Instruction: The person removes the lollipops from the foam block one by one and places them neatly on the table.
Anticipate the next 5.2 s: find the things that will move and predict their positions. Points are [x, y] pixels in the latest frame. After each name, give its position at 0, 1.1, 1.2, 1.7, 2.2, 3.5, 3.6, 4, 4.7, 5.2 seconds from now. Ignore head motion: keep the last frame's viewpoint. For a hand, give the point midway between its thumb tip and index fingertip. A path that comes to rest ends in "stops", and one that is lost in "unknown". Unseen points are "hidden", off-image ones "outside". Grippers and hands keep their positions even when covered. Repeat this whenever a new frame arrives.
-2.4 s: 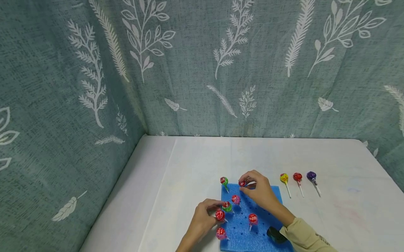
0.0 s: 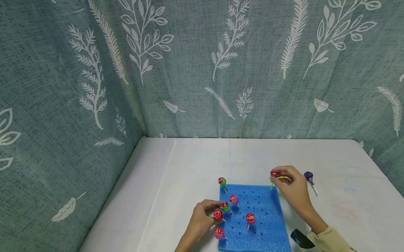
purple lollipop with green stick: [273, 175] [292, 173] [293, 173] [300, 172] [306, 173] [322, 175] [322, 175] [323, 175] [320, 175] [320, 174]
right hand: [267, 175] [283, 171] [285, 172] [292, 170] [298, 171] [314, 171] [314, 171] [315, 172] [311, 171] [311, 172]

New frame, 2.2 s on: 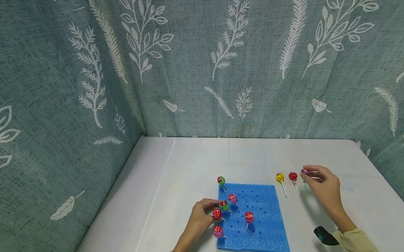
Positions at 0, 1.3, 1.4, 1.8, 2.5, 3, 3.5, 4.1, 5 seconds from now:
purple lollipop with green stick: [304, 172] [320, 174] [320, 174] [321, 174] [318, 174] stops
right hand: [297, 170] [312, 170] [312, 170] [313, 171] [310, 171] [309, 171] [309, 169] [309, 166] [287, 169]

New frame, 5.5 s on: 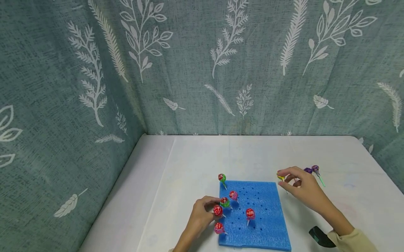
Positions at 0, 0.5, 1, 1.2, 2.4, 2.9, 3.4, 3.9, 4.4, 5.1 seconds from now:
pink and red lollipop: [250, 214] [250, 214] [250, 214] [250, 214] [246, 217] [250, 209] [264, 198] [279, 190] [287, 185] [299, 181]
right hand: [272, 178] [258, 194] [247, 206] [243, 208] [238, 216] [242, 209] [256, 198] [271, 189] [279, 184] [290, 180]

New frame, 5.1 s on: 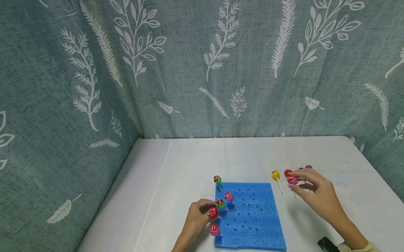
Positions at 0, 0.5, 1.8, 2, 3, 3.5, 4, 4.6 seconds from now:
pink and red lollipop: [292, 181] [302, 176] [315, 165] [316, 165] [318, 165] stops
right hand: [283, 179] [293, 174] [306, 163] [307, 163] [310, 163] stops

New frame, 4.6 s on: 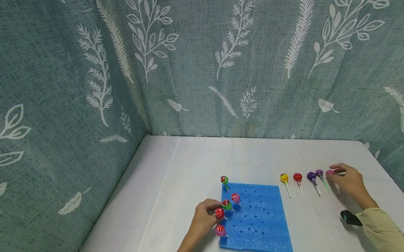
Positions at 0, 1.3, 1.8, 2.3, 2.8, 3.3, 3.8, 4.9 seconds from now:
right hand: [321, 170] [294, 170] [279, 175] [267, 180] [253, 187] [242, 192] [234, 195] [227, 199]

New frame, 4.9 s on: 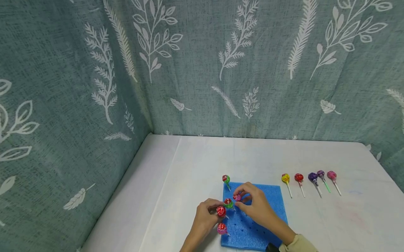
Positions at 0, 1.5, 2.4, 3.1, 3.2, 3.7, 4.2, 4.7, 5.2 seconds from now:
pink lollipop with white stick: [237, 198] [245, 192] [265, 188] [280, 188] [282, 188] [287, 190] [290, 194] [292, 197] [292, 200]
right hand: [229, 198] [236, 191] [257, 186] [271, 185] [273, 186] [278, 187] [282, 190] [283, 193] [282, 196]

